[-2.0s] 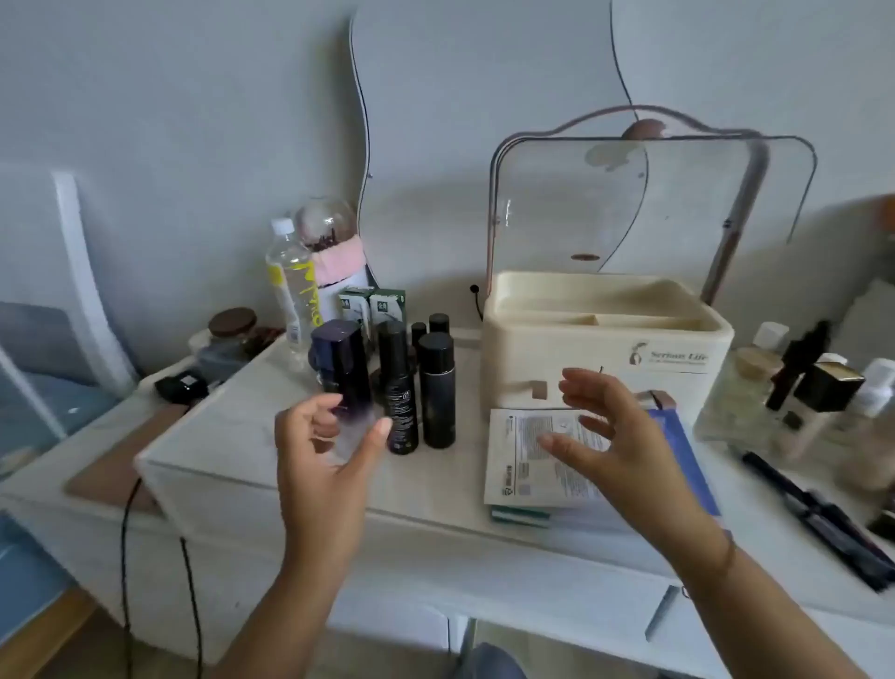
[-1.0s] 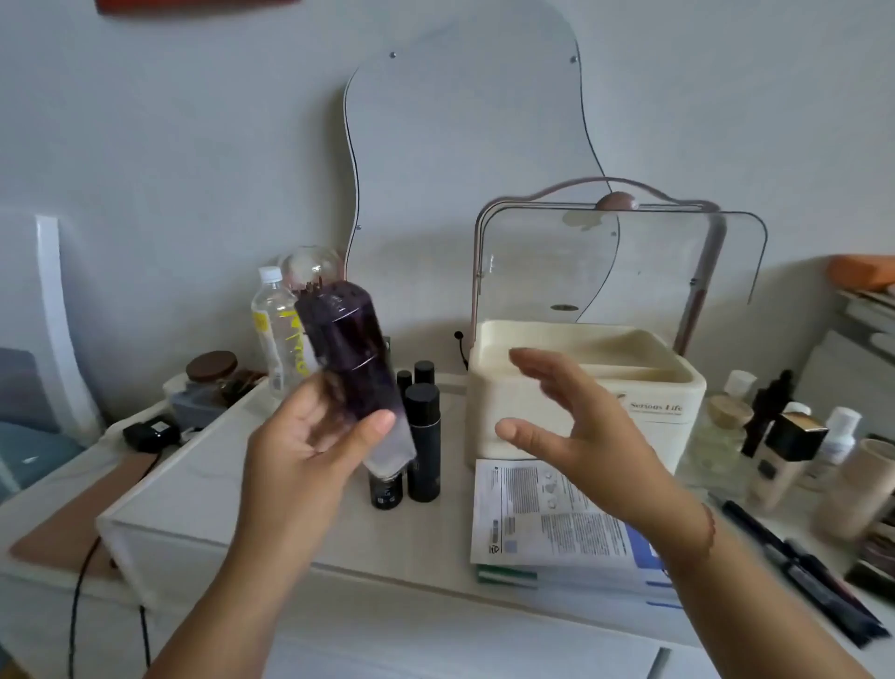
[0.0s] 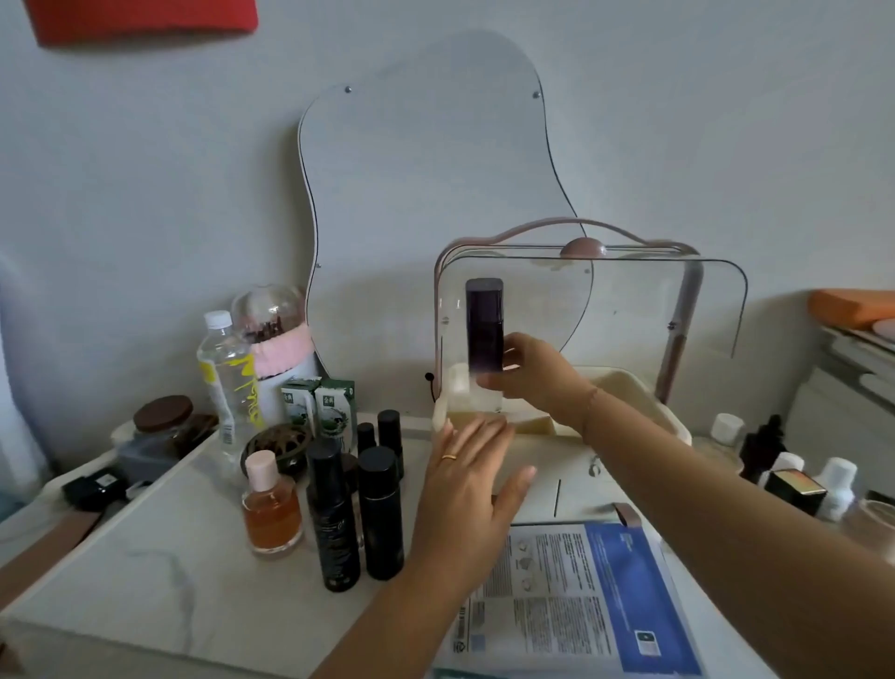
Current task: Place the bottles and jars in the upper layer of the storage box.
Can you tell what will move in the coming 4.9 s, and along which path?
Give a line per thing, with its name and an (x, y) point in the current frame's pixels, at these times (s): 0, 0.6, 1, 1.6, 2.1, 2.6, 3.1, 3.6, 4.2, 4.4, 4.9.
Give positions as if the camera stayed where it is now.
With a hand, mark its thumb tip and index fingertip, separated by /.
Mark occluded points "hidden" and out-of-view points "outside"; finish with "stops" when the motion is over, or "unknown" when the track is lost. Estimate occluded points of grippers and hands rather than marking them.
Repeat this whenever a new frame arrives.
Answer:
tall black spray bottle: (333, 515) (333, 515) (333, 515) (336, 523) (555, 362) (512, 342) (504, 341) stops
dark navy cylindrical bottle: (380, 512) (380, 512) (380, 512) (380, 512) (380, 512) (380, 512) (380, 512) (380, 503) (476, 455) (533, 392) (538, 353)
left hand: (533, 460)/(516, 410) (532, 466)/(515, 411) (358, 493)/(317, 464) (367, 544)/(338, 493) (533, 440)/(514, 400) (510, 449)/(506, 416) (515, 453)/(508, 414) (400, 517)/(357, 488) (505, 482)/(473, 436) (551, 418)/(523, 373) (507, 434)/(518, 416)
right hand: (479, 380)/(488, 358) (466, 369)/(480, 356) (508, 445)/(515, 425) (483, 564)/(486, 516) (525, 418)/(529, 373) (498, 372)/(505, 356) (499, 376)/(518, 356) (523, 500)/(533, 477) (483, 524)/(483, 447) (519, 441)/(513, 385) (528, 376)/(532, 355)

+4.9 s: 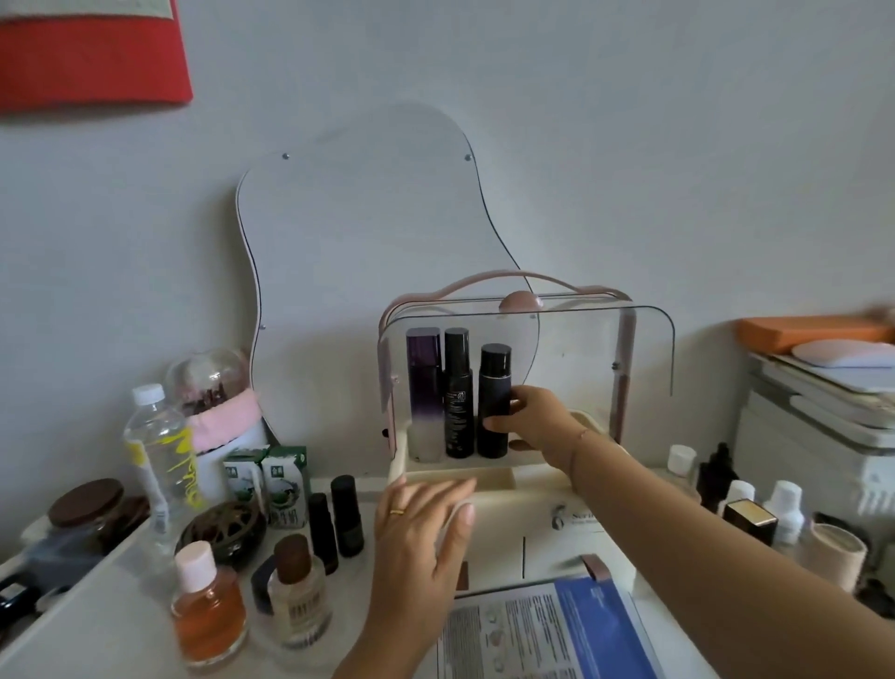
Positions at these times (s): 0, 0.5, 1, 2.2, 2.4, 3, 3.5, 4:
square foundation bottle with black and gold cap: (748, 524) (748, 524) (748, 524) (537, 399) (525, 401) stops
beige cylindrical bottle: (831, 559) (831, 559) (831, 559) (831, 559) (831, 559) (831, 559) (831, 559) (829, 582)
right hand: (485, 425)/(488, 402) (510, 422)/(527, 382) (745, 575)/(780, 543) (528, 404)/(534, 393) (516, 407)/(522, 392) (519, 411)/(537, 384) (795, 551)/(874, 523) (799, 568)/(835, 572)

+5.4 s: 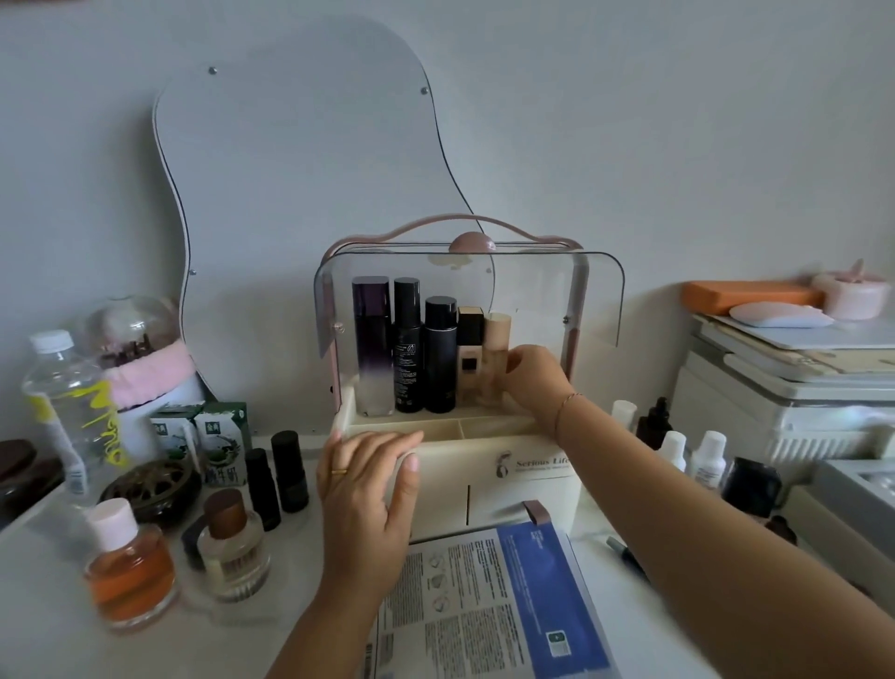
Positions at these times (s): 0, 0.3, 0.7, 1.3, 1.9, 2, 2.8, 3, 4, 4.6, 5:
tan foundation bottle with black cap: (750, 489) (750, 489) (748, 511) (722, 463) (523, 357) (518, 364) stops
orange perfume bottle with pink cap: (127, 566) (127, 566) (127, 566) (127, 566) (127, 566) (127, 566) (127, 566) (127, 566) (127, 566) (125, 564) (185, 489)
left hand: (406, 450)/(419, 432) (404, 447)/(413, 431) (413, 449)/(417, 433) (413, 452)/(417, 436) (412, 454)/(422, 435) (413, 455)/(423, 435) (414, 455)/(423, 433) (412, 455)/(422, 432) (396, 463)/(396, 433) (168, 570)/(136, 552) (229, 523)/(192, 452)
right hand: (500, 369)/(500, 372) (581, 420)/(594, 386) (725, 497)/(776, 464) (723, 469)/(706, 444) (516, 353)/(534, 358) (515, 359)/(533, 366) (551, 370)/(540, 367) (532, 369)/(522, 368) (458, 476)/(462, 436) (452, 484)/(465, 438) (362, 542)/(378, 418)

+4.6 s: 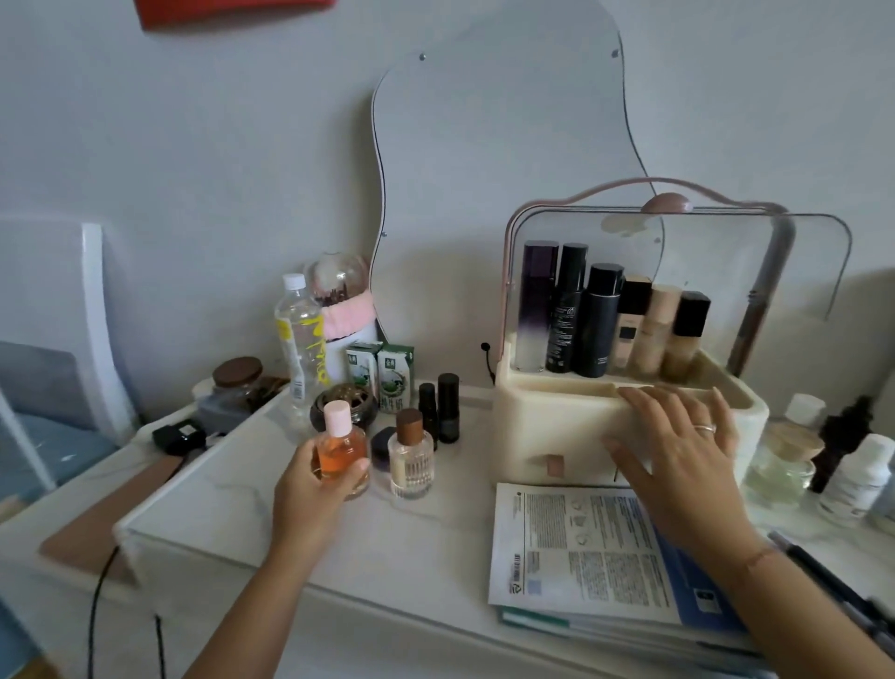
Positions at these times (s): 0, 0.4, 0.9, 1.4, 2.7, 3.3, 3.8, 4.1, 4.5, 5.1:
orange perfume bottle with pink cap: (341, 449) (412, 391) (576, 328) (551, 327) (546, 338) stops
clear perfume bottle with brown cap: (410, 456) (410, 456) (410, 456) (410, 456) (451, 443) (609, 317) (595, 341) stops
left hand: (365, 462)/(347, 442) (442, 421)/(408, 368) (572, 397)/(539, 346) (540, 412)/(531, 369) (473, 458)/(444, 414) (582, 364)/(568, 335) (544, 403)/(556, 381) (547, 401)/(553, 383) (549, 404)/(557, 387) (552, 404)/(560, 387)
right hand: (612, 436)/(624, 400) (543, 459)/(557, 361) (546, 366)/(567, 320) (524, 351)/(559, 321) (552, 460)/(558, 414) (583, 351)/(602, 316) (573, 365)/(601, 346) (582, 365)/(601, 358) (853, 434)/(869, 414) (745, 464)/(782, 454)

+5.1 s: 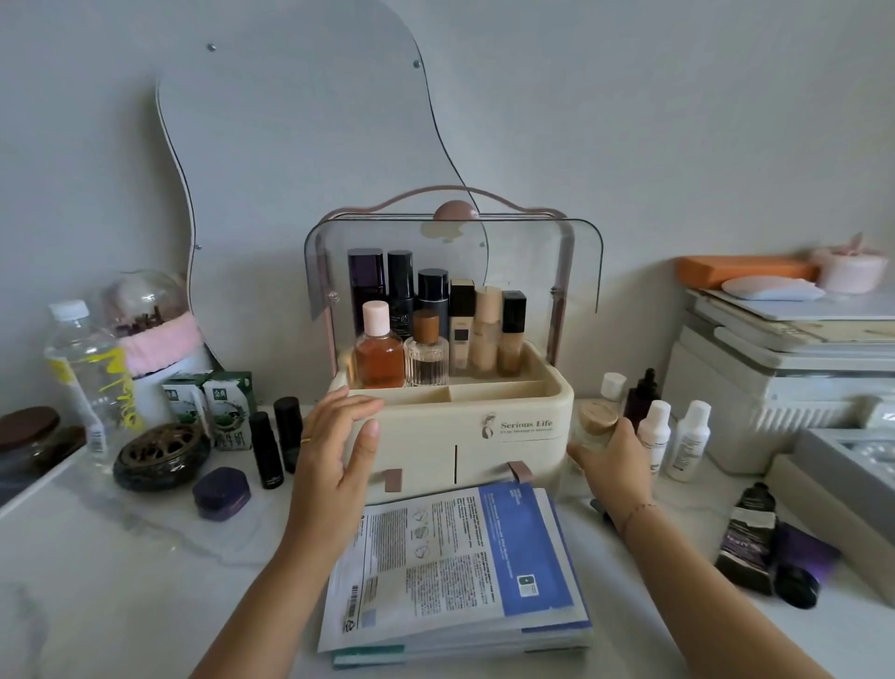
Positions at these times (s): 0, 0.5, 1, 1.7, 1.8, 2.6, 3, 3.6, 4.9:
pale yellow perfume bottle with wooden cap: (594, 431) (522, 332) (472, 346) stops
small white bottle: (652, 438) (652, 438) (652, 438) (652, 438) (652, 438) (652, 438) (652, 440) (598, 346) (502, 342)
right hand: (570, 442)/(597, 428) (490, 361)/(518, 302) (458, 362)/(474, 339) (528, 441)/(544, 387) (567, 462)/(586, 409) (620, 501)/(634, 462) (650, 428)/(680, 399) (567, 359)/(586, 321) (680, 428)/(693, 428)

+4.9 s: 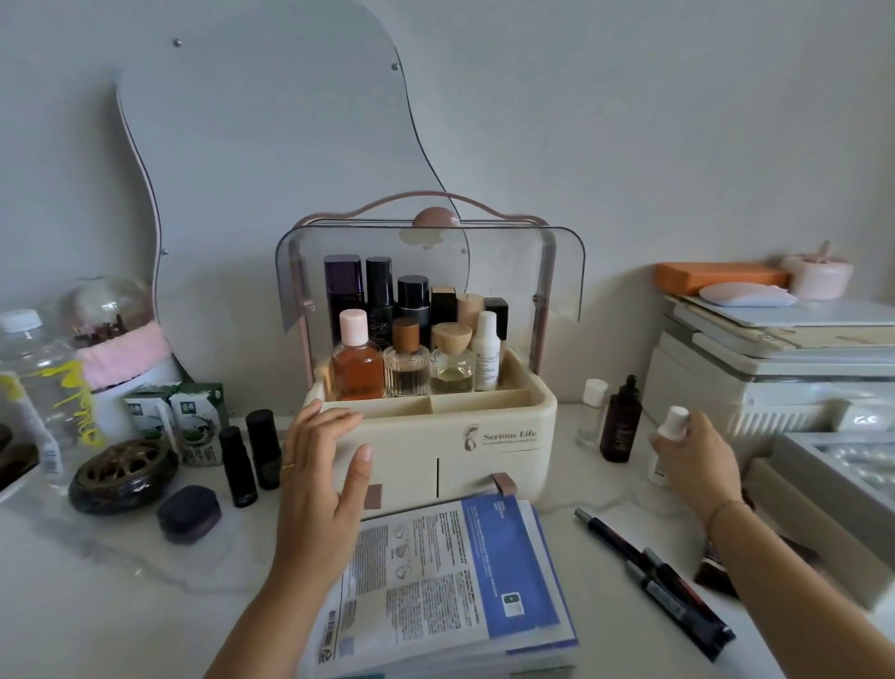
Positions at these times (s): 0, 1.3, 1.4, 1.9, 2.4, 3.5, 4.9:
small white bottle: (668, 445) (508, 351) stops
small slim black bottle: (238, 466) (238, 466) (238, 466) (238, 466) (238, 466) (241, 464) (345, 380)
small black bottle: (264, 448) (264, 448) (264, 448) (264, 448) (264, 448) (261, 453) (382, 379)
left hand: (367, 437)/(361, 413) (364, 441)/(361, 414) (364, 442)/(360, 414) (365, 442)/(362, 412) (325, 483)/(295, 426) (278, 435)/(267, 419) (367, 394)/(341, 331)
right hand: (660, 435)/(673, 435) (500, 344)/(526, 333) (502, 342)/(524, 311) (502, 347)/(521, 302) (525, 473)/(561, 421) (511, 510)/(546, 443) (376, 405)/(382, 377)

